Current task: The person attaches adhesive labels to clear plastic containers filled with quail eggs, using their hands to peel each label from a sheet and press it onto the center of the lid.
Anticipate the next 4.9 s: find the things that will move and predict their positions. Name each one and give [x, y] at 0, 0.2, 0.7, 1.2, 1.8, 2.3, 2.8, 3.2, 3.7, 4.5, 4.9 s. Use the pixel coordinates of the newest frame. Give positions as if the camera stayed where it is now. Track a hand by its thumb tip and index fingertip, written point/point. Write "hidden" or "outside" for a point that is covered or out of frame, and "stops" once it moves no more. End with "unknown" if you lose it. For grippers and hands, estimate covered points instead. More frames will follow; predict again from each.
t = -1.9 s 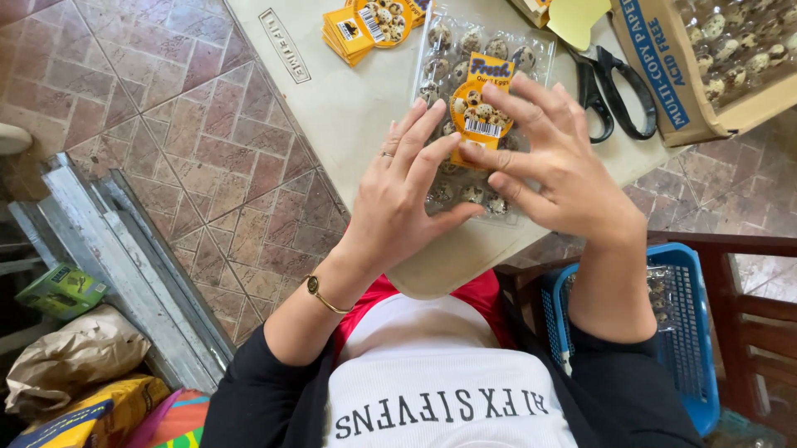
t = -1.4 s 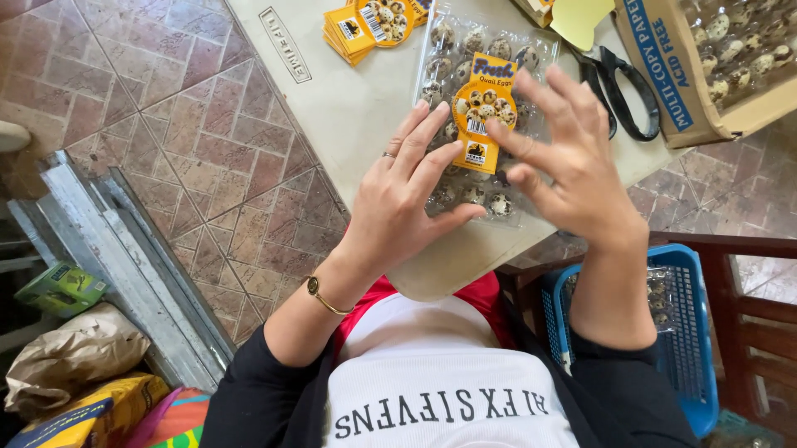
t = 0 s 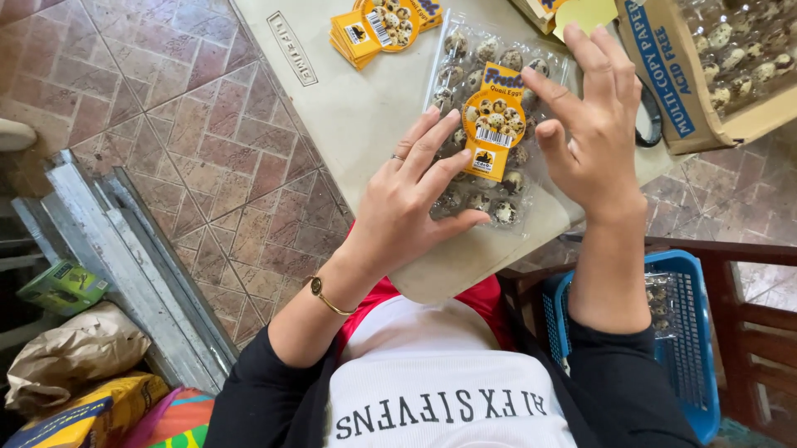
clear plastic quail egg carton with orange label: [493, 122] [493, 122] [493, 122] [493, 122] [493, 122] [498, 118] [483, 113] [481, 113] stops
left hand: [492, 214]/[470, 157] [492, 214]/[468, 158] [492, 214]/[470, 159] [493, 214]/[472, 158] [493, 214]/[471, 157] [452, 190]/[461, 128] [403, 120]/[420, 87] [447, 131]/[443, 94] [473, 152]/[457, 116] [472, 155]/[447, 132] [473, 155]/[447, 133]
right hand: [544, 128]/[520, 77] [541, 149]/[517, 95] [545, 129]/[523, 76] [534, 141]/[496, 92] [525, 200]/[484, 155] [548, 187]/[526, 123] [522, 217]/[506, 147] [539, 196]/[518, 129] [541, 157]/[533, 102] [548, 129]/[536, 92] [507, 146]/[506, 92]

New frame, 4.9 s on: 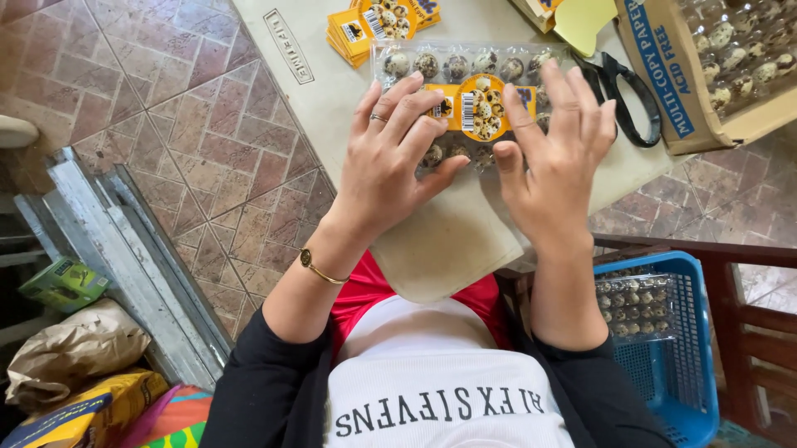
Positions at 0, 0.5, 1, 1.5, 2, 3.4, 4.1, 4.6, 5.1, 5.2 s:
left hand: [468, 154]/[442, 132] [467, 154]/[441, 133] [463, 152]/[441, 134] [461, 150]/[447, 118] [479, 159]/[464, 107] [466, 150]/[465, 126] [462, 153]/[461, 128] [455, 147]/[459, 131] [501, 140]/[499, 98] [501, 142]/[500, 103]
right hand: [501, 145]/[501, 91] [539, 136]/[536, 90] [464, 152]/[473, 93] [537, 140]/[539, 81] [523, 143]/[516, 102] [511, 152]/[501, 121] [460, 197]/[464, 119] [488, 157]/[483, 107] [537, 130]/[535, 97] [536, 132]/[535, 98]

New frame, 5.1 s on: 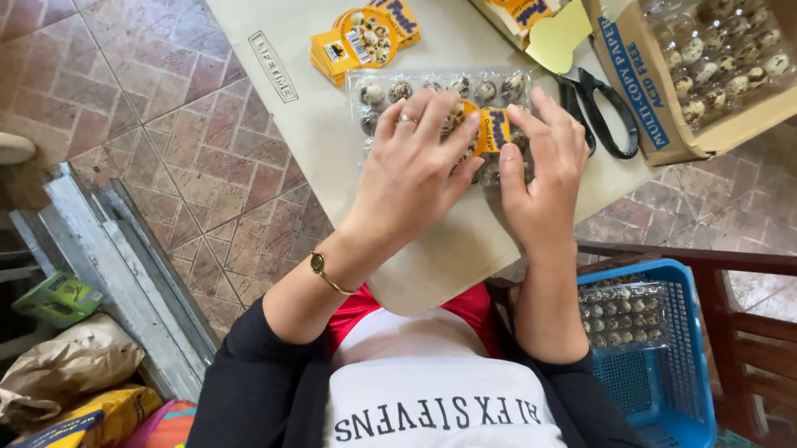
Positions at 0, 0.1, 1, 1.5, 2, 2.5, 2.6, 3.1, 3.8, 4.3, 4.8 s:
left hand: [479, 153]/[476, 112] [480, 155]/[477, 117] [447, 137]/[465, 105] [398, 156]/[409, 122] [439, 176]/[451, 144] [412, 151]/[417, 125] [424, 154]/[429, 122] [393, 142]/[399, 119] [448, 168]/[452, 133] stops
right hand: [513, 143]/[512, 110] [513, 144]/[512, 112] [510, 146]/[506, 116] [509, 146]/[506, 117] [510, 145]/[507, 117] [511, 146]/[507, 118] [511, 145]/[507, 117] [511, 145]/[507, 118] [468, 181]/[466, 164] [471, 179]/[454, 167] [471, 178]/[471, 169]

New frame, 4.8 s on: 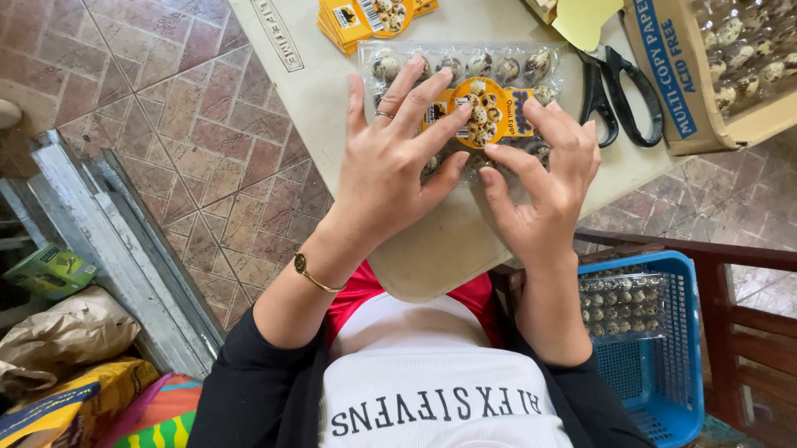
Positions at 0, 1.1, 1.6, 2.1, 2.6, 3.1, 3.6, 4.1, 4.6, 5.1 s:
right hand: [488, 165]/[487, 155] [494, 165]/[515, 135] [497, 168]/[533, 125] [498, 167]/[533, 142] [500, 167]/[529, 136] [528, 153]/[555, 129] [535, 127]/[565, 107] stops

